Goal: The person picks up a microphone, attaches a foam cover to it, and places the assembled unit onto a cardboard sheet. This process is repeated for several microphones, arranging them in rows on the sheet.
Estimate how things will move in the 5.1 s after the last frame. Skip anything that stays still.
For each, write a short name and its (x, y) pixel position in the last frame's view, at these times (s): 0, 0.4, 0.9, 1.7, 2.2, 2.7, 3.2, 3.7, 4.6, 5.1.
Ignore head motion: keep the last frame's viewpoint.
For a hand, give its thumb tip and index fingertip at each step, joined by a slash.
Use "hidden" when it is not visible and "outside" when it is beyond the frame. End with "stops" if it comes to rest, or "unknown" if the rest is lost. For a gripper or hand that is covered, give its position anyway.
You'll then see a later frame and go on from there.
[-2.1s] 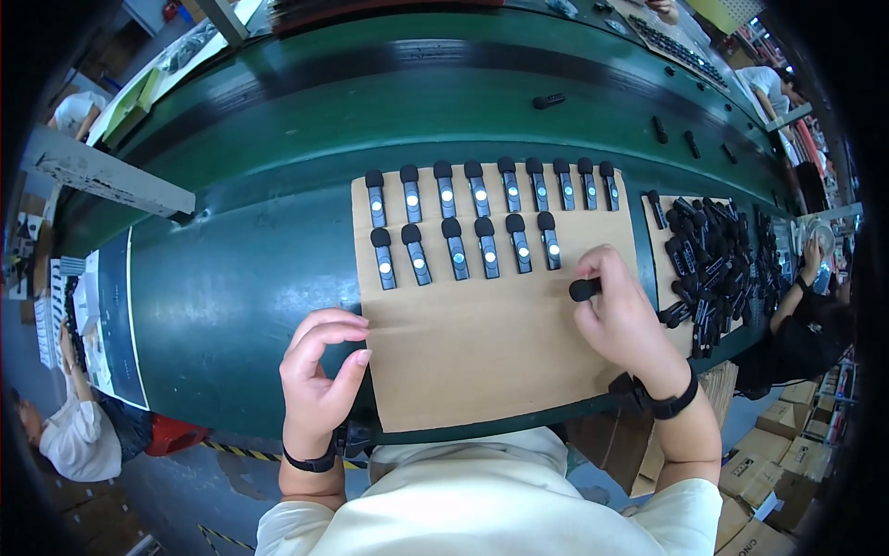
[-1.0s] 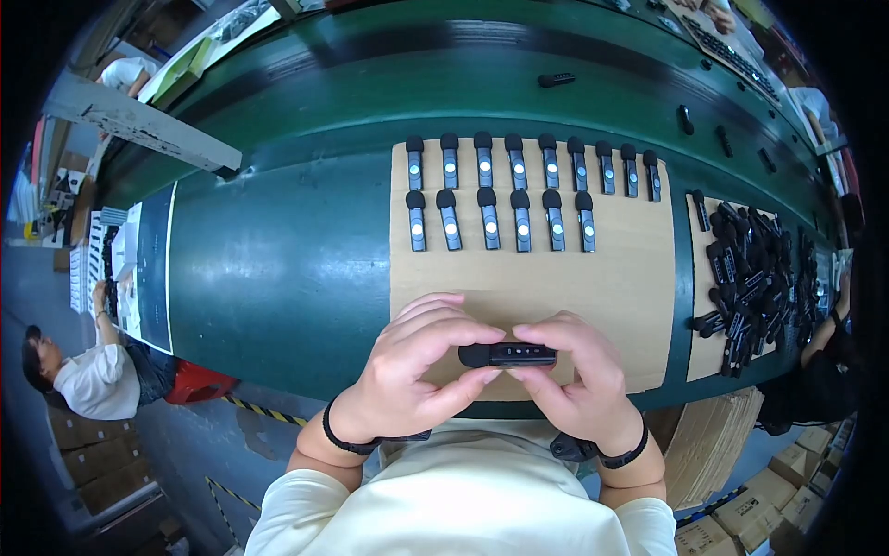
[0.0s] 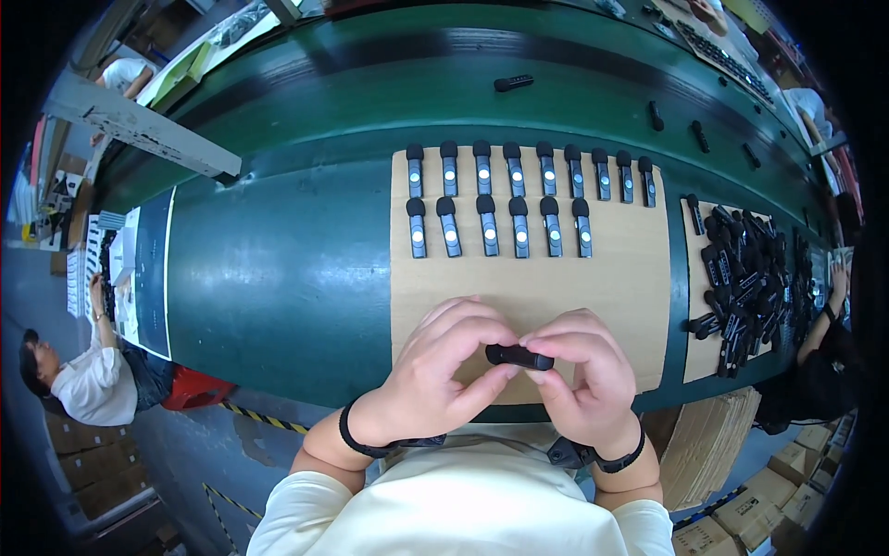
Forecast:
black microphone with foam cover: (520, 357) (599, 280) (607, 238) (610, 228) stops
black microphone with foam cover: (514, 82) (514, 82) (514, 82) (514, 82) (408, 68) (397, 168) (495, 374) (486, 389) (565, 336) (633, 246)
black microphone with foam cover: (700, 136) (700, 136) (700, 136) (669, 105) (656, 94) (711, 277) (560, 416) (555, 423) (613, 370) (647, 285)
left hand: (503, 373)/(508, 338) (416, 331)/(414, 295) (320, 239)/(320, 225) (388, 108)/(382, 101) (410, 100)/(400, 85) (407, 221)/(405, 185) (482, 395)/(477, 354) (493, 398)/(487, 365) (457, 370)/(460, 337) (389, 317)/(384, 291)
right hand: (525, 369)/(531, 340) (608, 307)/(609, 281) (620, 276)/(619, 260) (643, 112)/(634, 99) (665, 117)/(662, 107) (712, 304)/(697, 280) (516, 390)/(530, 353) (510, 393)/(524, 367) (577, 349)/(585, 322) (650, 280)/(650, 265)

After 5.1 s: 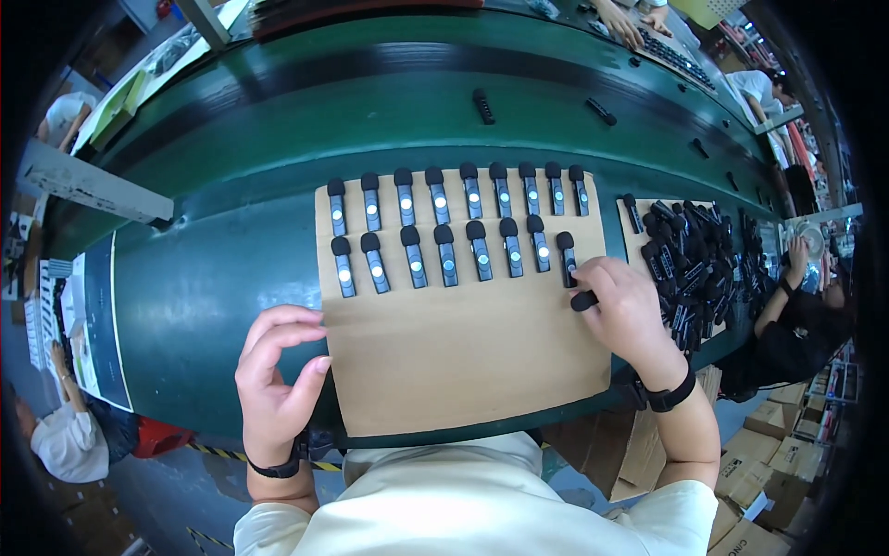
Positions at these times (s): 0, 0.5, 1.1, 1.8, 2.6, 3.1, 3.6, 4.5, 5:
black microphone with foam cover: (568, 260) (586, 248) stops
black microphone with foam cover: (585, 300) (589, 286) (449, 402) (444, 401) (547, 334) (588, 265) (587, 244) stops
black microphone with foam cover: (483, 107) (483, 107) (483, 107) (483, 107) (483, 107) (483, 107) (483, 107) (280, 123) (201, 206)
black microphone with foam cover: (600, 111) (600, 111) (600, 111) (600, 111) (600, 111) (600, 111) (600, 111) (449, 93) (459, 200)
left hand: (329, 361)/(319, 336) (333, 364)/(322, 339) (444, 423)/(435, 389) (431, 414)/(431, 393) (326, 362)/(316, 347) (247, 293)/(246, 289) (251, 236)/(248, 232) (302, 135)/(302, 124) (252, 229)/(253, 207)
right hand: (589, 288)/(588, 275) (587, 300)/(586, 280) (459, 410)/(457, 381) unknown

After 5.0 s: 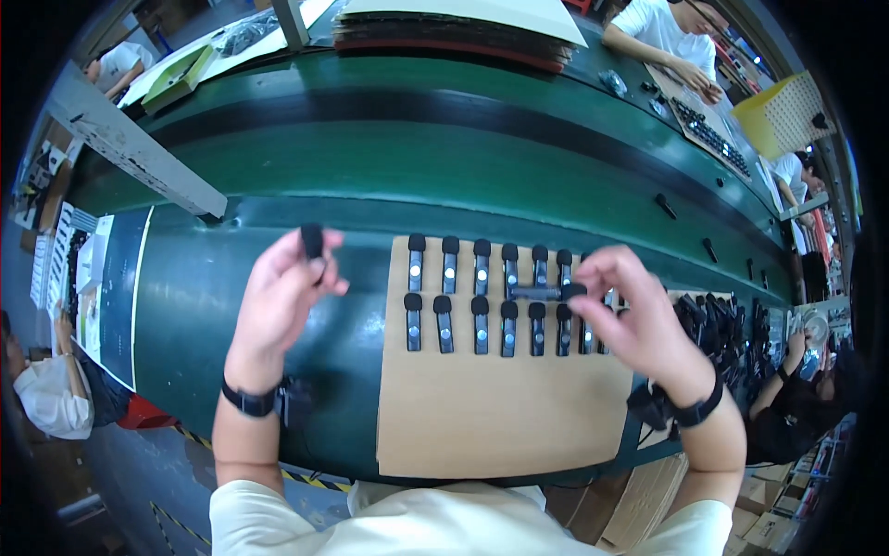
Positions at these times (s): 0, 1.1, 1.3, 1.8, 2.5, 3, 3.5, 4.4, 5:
black microphone with foam cover: (313, 247) (448, 520) (438, 525) (400, 443) (383, 439) (438, 499) (482, 476) (475, 475) (461, 465)
black microphone with foam cover: (547, 292) (507, 498) (499, 495) (404, 381) (411, 384) (411, 380) stops
left hand: (328, 261)/(330, 237) (486, 477)/(491, 462) (473, 476)/(483, 462) (385, 397)/(396, 381) (404, 420)/(402, 393) (427, 488)/(475, 408) (462, 482)/(453, 447) (466, 470)/(466, 452) (458, 463)/(455, 441)
right hand: (574, 309)/(579, 287) (503, 473)/(508, 440) (499, 466)/(500, 436) (525, 443)/(528, 429) (531, 441)/(535, 429) (482, 473)/(479, 447) (489, 463)/(497, 447) (487, 465)/(500, 448) (474, 464)/(482, 448)

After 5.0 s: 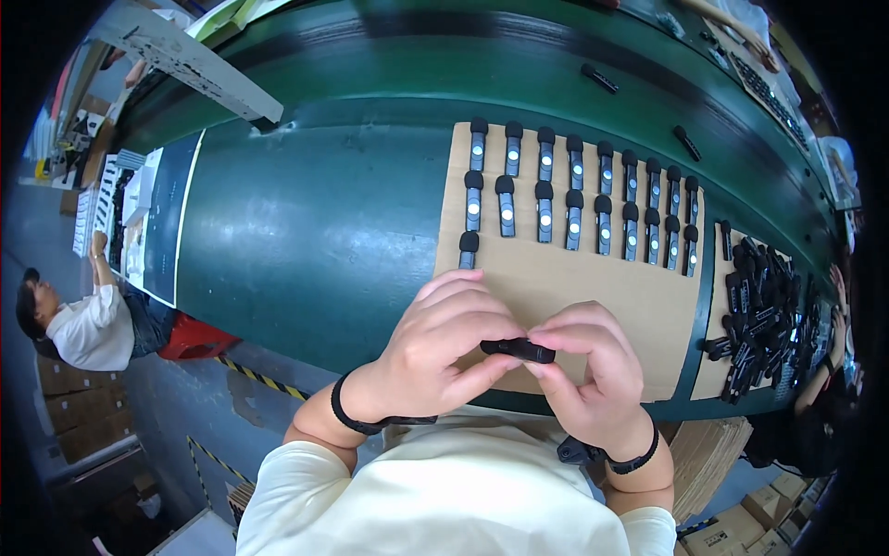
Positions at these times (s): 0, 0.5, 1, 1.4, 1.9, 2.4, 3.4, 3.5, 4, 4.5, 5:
black microphone with foam cover: (518, 349) (502, 288) (505, 268) stops
black microphone with foam cover: (600, 78) (600, 78) (600, 78) (600, 78) (524, 62) (497, 109) (538, 370) (538, 370) (540, 360) (553, 287) (541, 276)
black microphone with foam cover: (686, 142) (686, 142) (686, 142) (686, 142) (643, 116) (740, 197) (620, 392) (621, 391) (622, 385) (577, 335) (546, 324)
left hand: (512, 363)/(511, 332) (405, 282)/(395, 255) (382, 211)/(376, 192) (449, 69)/(447, 56) (506, 66)/(515, 51) (472, 104)/(477, 108) (527, 384)/(537, 351) (528, 382)/(539, 350) (534, 375)/(542, 343) (464, 319)/(466, 292) (455, 304)/(455, 278)
right hand: (530, 362)/(542, 337) (516, 328)/(510, 309) (569, 307)/(564, 282) (693, 158)/(685, 139) (665, 140)/(652, 133) (739, 216)/(722, 181) (553, 383)/(569, 350) (554, 382)/(569, 350) (558, 376)/(571, 343) (563, 319)/(570, 299) (551, 321)/(551, 304)

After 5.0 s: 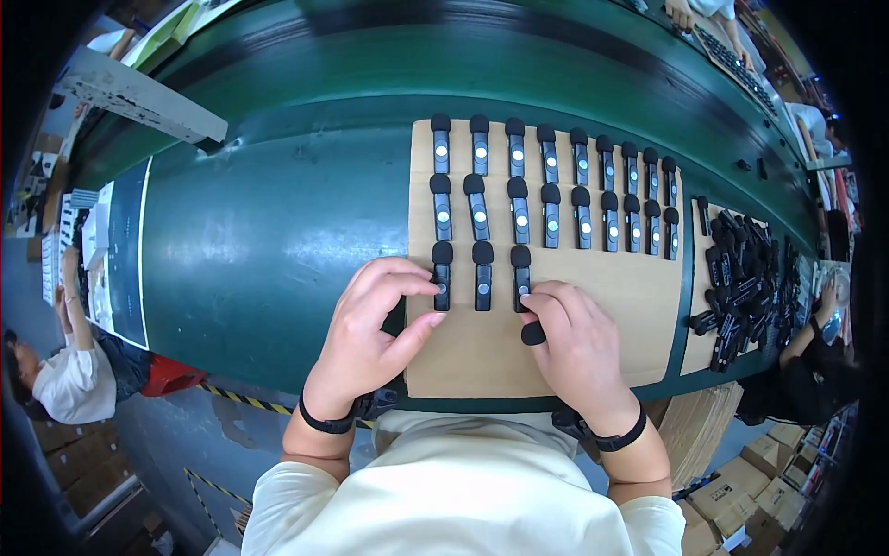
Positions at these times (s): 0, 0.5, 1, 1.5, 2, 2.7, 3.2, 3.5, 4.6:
black microphone with foam cover: (533, 332) (537, 349) (543, 372) (554, 371) (553, 369) (559, 364) (560, 290) (549, 290) (552, 283)
black microphone with foam cover: (763, 168) (763, 168) (763, 168) (763, 168) (763, 168) (763, 168) (763, 168) (763, 168) (709, 129)
left hand: (433, 319)/(430, 293) (502, 389)/(514, 367) (515, 391)/(517, 353) (528, 384)/(536, 360) (526, 381)/(538, 352) (526, 377)/(537, 352) (415, 314)/(410, 284) (408, 298)/(402, 258) (322, 269)/(316, 235)
right hand: (535, 322)/(534, 306) (517, 359)/(513, 318) (549, 388)/(555, 353) (547, 388)/(557, 353) (545, 377)/(565, 348) (553, 375)/(575, 338) (571, 324)/(572, 305) (553, 333)/(552, 316) (705, 142)/(706, 131)

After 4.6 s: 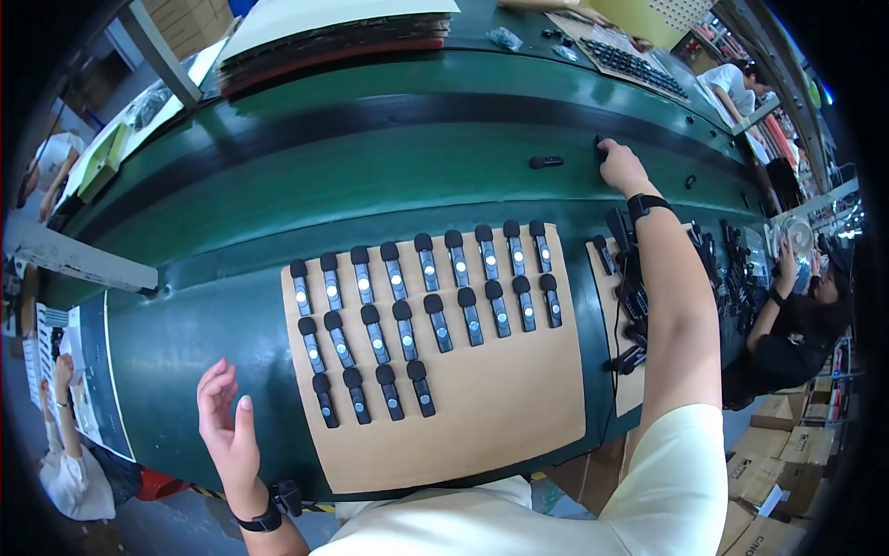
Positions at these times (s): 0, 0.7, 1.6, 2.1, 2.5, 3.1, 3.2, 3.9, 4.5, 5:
black microphone with foam cover: (546, 161) (525, 156) (409, 498) (406, 510) (403, 499) (450, 416) (458, 393) (454, 378) stops
black microphone with foam cover: (600, 150) (549, 152) outside outside outside (424, 504) (440, 476) (399, 471) (329, 535) (352, 537)
left hand: (242, 399)/(231, 373) (246, 397)/(241, 380) (406, 485)/(401, 457) (413, 495)/(409, 476) (418, 487)/(413, 467) (357, 456)/(347, 434) (336, 444)/(326, 424) (335, 447)/(328, 433) (399, 487)/(391, 469) (410, 489)/(393, 461)
right hand: (603, 163)/(603, 151) (538, 163)/(542, 152) (454, 480)/(459, 460) (440, 491)/(445, 474) (441, 478)/(442, 463) (480, 420)/(475, 407) (489, 408)/(485, 396) (470, 432)/(461, 401) (429, 488)/(406, 444) (440, 473)/(431, 457)

